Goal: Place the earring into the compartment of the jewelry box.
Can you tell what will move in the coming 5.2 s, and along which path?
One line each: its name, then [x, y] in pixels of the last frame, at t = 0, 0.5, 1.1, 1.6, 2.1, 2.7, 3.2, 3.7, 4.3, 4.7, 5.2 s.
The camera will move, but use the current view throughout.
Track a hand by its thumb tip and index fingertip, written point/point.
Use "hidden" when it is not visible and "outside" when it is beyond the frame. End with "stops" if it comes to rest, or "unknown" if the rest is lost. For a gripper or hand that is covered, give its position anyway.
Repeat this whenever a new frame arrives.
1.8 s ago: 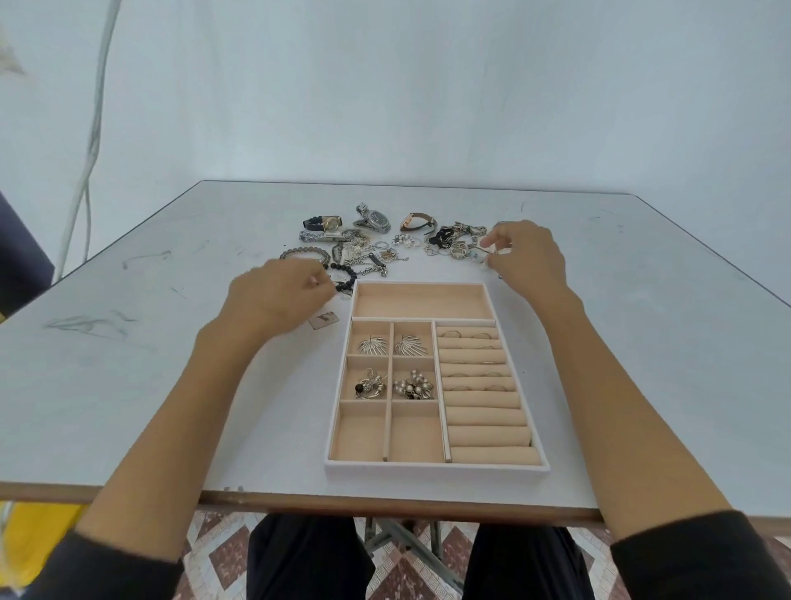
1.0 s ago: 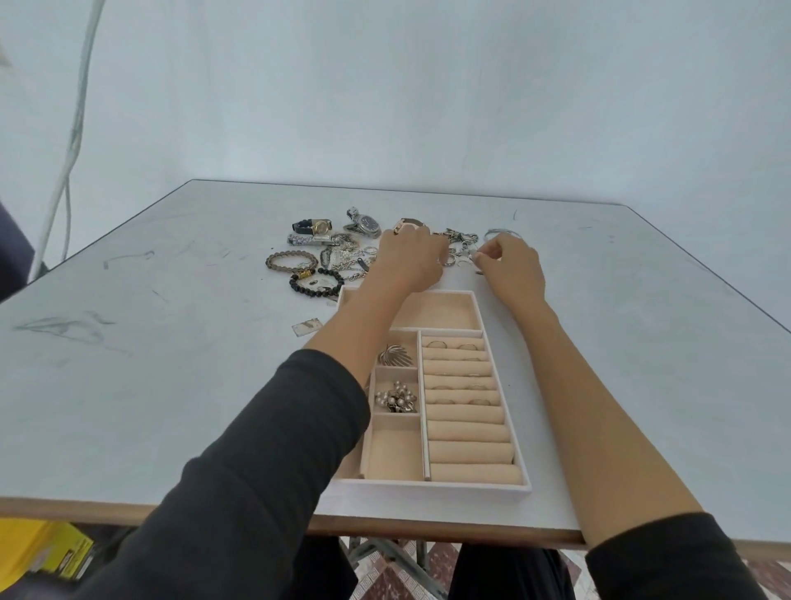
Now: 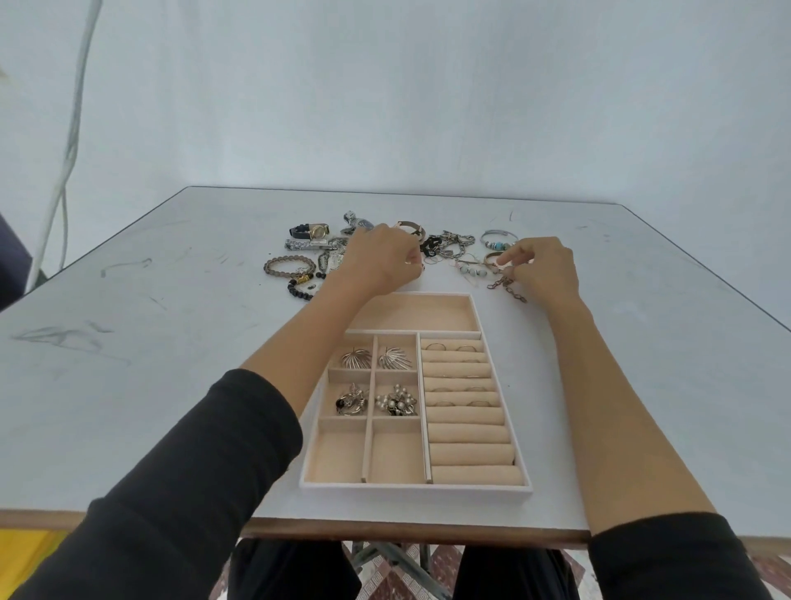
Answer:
gold hoop earring: hidden [389, 260] [375, 280] [378, 293] [362, 364] [344, 448] stops
gold chain bracelet: [507, 288] [498, 284] [477, 283] [452, 269] [429, 272] [411, 282] [401, 304] [379, 423] [395, 448] stops
left hand: [416, 257]/[415, 259] [387, 255]/[382, 259] [372, 281]/[372, 282] [373, 293]/[375, 295] [366, 377]/[368, 357] [360, 474]/[363, 440] [308, 370]/[323, 335] [295, 395]/[304, 329] stops
right hand: [513, 274]/[499, 263] [506, 286]/[500, 281] [473, 237]/[472, 238] [447, 187]/[453, 192] [426, 174]/[430, 177] [402, 183]/[407, 188] [372, 207]/[373, 211] [352, 311]/[341, 312] [363, 408]/[355, 408] [381, 445]/[378, 442] [382, 423]/[366, 425]

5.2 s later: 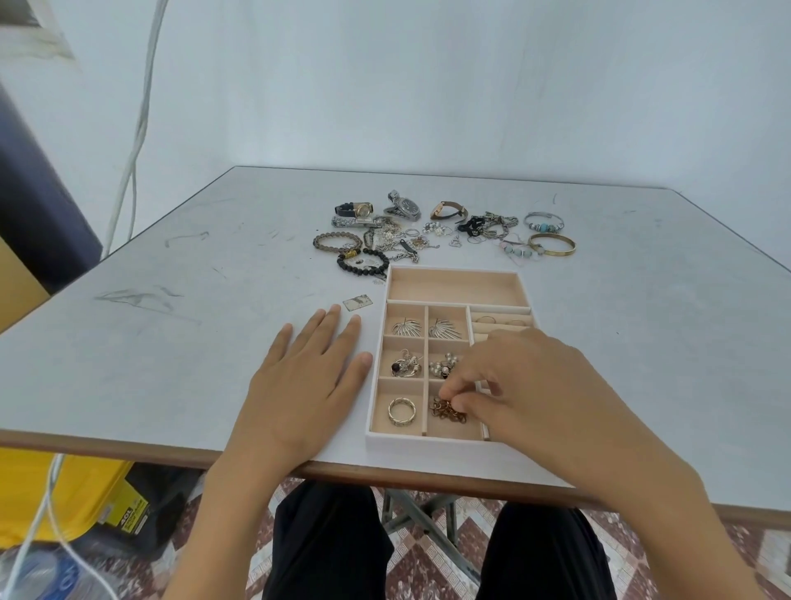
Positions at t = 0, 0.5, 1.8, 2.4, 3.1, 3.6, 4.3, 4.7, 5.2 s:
gold tassel earring: hidden hidden hidden hidden hidden [423, 228] [409, 207] [405, 249] [406, 351]
silver heart earring: [456, 241] [456, 241] [456, 241] [461, 247] [465, 252] [469, 251] [462, 228] [443, 235] [440, 255]
left hand: [361, 355]/[359, 300] [360, 355]/[360, 300] [368, 353]/[365, 305] [394, 238]/[404, 240] [409, 228]/[418, 226] [415, 205]/[422, 204] [402, 186]/[405, 185] [396, 229]/[397, 228] [402, 338]/[400, 334]
right hand: [444, 384]/[427, 386] [443, 383]/[418, 381] [490, 248]/[472, 241] [464, 248]/[455, 240] [461, 250]/[470, 243] [476, 249]/[474, 246] [471, 236]/[471, 232] [452, 239]/[452, 235] [447, 259]/[445, 255]

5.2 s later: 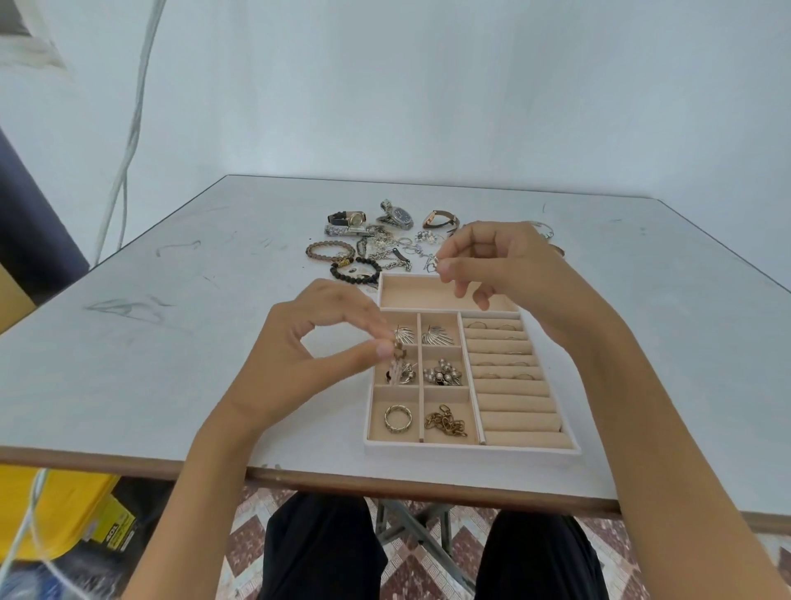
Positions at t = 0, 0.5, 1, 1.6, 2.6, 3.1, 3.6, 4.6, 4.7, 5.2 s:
gold tassel earring: [399, 360] [404, 415] [398, 424] stops
silver heart earring: [433, 265] [431, 270] [424, 297] [441, 409] [434, 430] stops
left hand: [395, 347]/[393, 343] [404, 407]/[398, 411] [354, 340]/[356, 302] [362, 345]/[352, 298] [363, 340]/[351, 299] [362, 339]/[351, 298] [362, 345]/[355, 299] [370, 230]/[386, 232] [373, 230]/[391, 232] [415, 222]/[419, 225]
right hand: [439, 268]/[437, 265] [439, 274]/[436, 269] [430, 301]/[429, 296] [444, 402]/[444, 402] [439, 408]/[433, 413] [432, 411]/[426, 407] [459, 276]/[455, 277] [443, 254]/[436, 257] [439, 247]/[439, 249] [464, 198]/[462, 198]

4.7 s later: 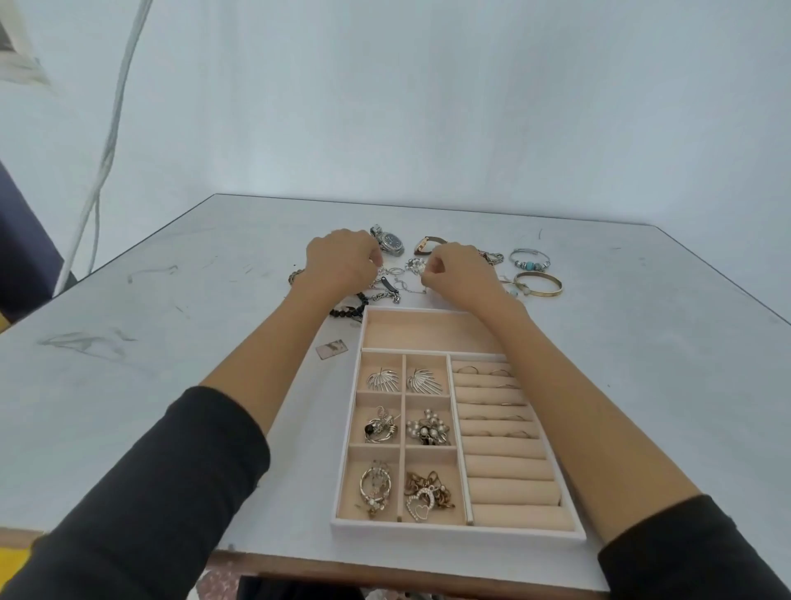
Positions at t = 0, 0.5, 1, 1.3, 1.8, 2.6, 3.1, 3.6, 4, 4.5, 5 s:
long silver drop earring: hidden [454, 226] [458, 227] [452, 222] [461, 179] [427, 269] [426, 325] [423, 357] [418, 380] stops
pearl earring with black charm: hidden hidden [408, 247] [405, 212] [381, 227] [363, 286] [365, 290] [367, 296] [371, 298] [371, 301] [390, 334]
left hand: [361, 258]/[381, 259] [406, 249]/[411, 252] [408, 224]/[404, 230] [404, 193]/[402, 207] [375, 216]/[380, 224] [353, 276]/[360, 288] [358, 277]/[361, 288] [362, 281]/[364, 293] [363, 286]/[367, 297] [366, 291]/[370, 304] [387, 322]/[389, 324]
right hand: [431, 277]/[430, 279] [456, 228]/[454, 228] [459, 227]/[459, 228] [454, 223]/[452, 222] [465, 178]/[460, 181] [428, 266]/[439, 257] [421, 325]/[412, 312] [424, 364]/[417, 354] [421, 389]/[413, 374] [478, 324]/[459, 304] [544, 403]/[530, 355]

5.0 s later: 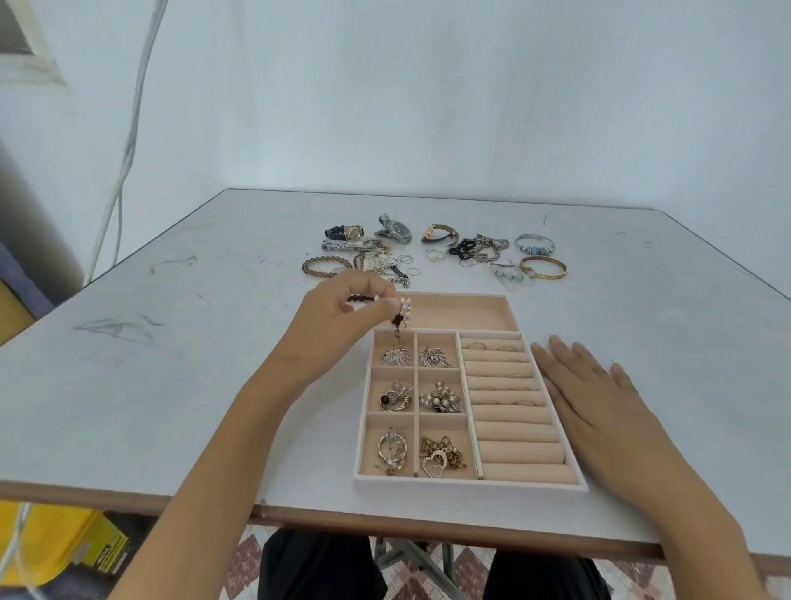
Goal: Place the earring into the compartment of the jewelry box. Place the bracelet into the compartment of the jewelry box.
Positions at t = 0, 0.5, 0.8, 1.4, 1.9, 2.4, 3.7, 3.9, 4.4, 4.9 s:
pearl earring with black charm: [400, 314] [398, 352] stops
thin wire hoop ring: hidden hidden hidden hidden hidden hidden [398, 247] [392, 243] [382, 242] [384, 242]
left hand: [399, 300]/[401, 303] [400, 338]/[398, 344] [406, 340]/[402, 337] [398, 344]/[398, 331] [398, 347]/[398, 333] [374, 295]/[378, 289] [392, 239]/[391, 242] [389, 237]/[387, 239] [377, 234]/[376, 237] [381, 234]/[379, 236]
right hand: [549, 376]/[535, 332] [552, 380]/[529, 334] [553, 381]/[528, 334] [558, 382]/[528, 334] [548, 375]/[530, 335] [542, 376]/[524, 338] [412, 259]/[406, 249] [410, 258]/[407, 252] [416, 268]/[425, 258] [417, 263]/[412, 259]

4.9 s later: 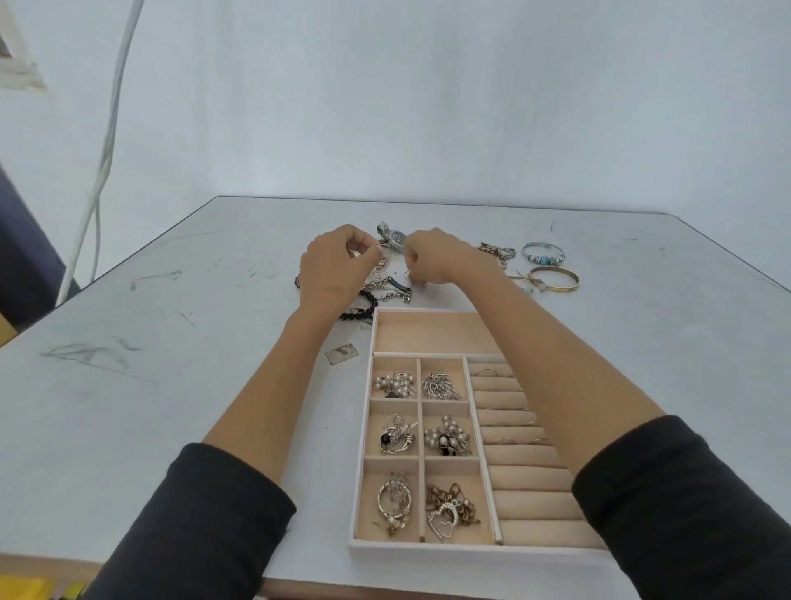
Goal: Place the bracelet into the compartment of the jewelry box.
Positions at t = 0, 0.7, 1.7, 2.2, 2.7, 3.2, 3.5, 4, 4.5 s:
thin metal ring: [409, 275] [484, 337] [555, 470] stops
thin wire hoop ring: [383, 255] [455, 291] [497, 392] [497, 397] [498, 404] [508, 435] [511, 445] [510, 450] [509, 453]
left hand: [380, 246]/[378, 248] [455, 289]/[456, 288] [512, 397]/[506, 395] [514, 401]/[509, 396] [517, 411]/[516, 404] [527, 442]/[522, 434] [533, 457]/[526, 444] [528, 459]/[528, 457] [531, 458]/[528, 461]
right hand: [418, 275]/[413, 271] [479, 331]/[478, 322] [546, 466]/[556, 460] [558, 456]/[559, 439] [546, 460]/[555, 439] [571, 415]/[556, 365] stops

